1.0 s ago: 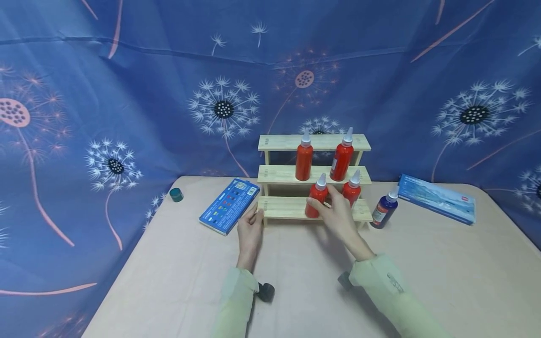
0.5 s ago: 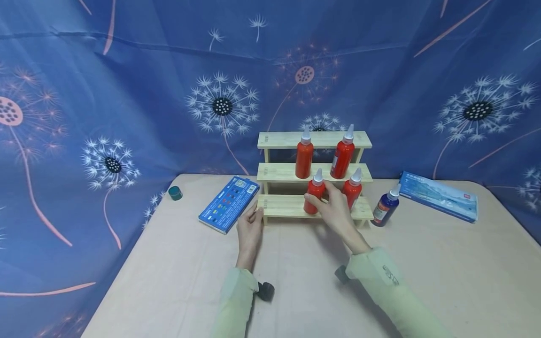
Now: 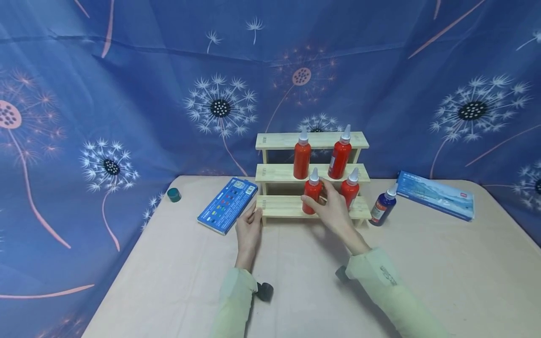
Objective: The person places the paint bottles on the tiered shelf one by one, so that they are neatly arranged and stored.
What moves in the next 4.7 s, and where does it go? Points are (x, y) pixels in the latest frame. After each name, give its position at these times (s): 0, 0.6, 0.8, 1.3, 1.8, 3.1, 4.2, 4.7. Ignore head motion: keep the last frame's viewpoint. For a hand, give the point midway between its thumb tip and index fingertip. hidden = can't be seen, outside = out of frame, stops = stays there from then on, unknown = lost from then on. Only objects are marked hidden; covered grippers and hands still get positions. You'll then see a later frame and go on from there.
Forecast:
blue paint bottle: (383, 207) (383, 207) (383, 207) (383, 207) (383, 207) (387, 209) (341, 213) (305, 212)
right hand: (316, 186) (330, 182) (343, 179) (405, 175) (418, 188) (388, 207) (341, 213) (305, 212)

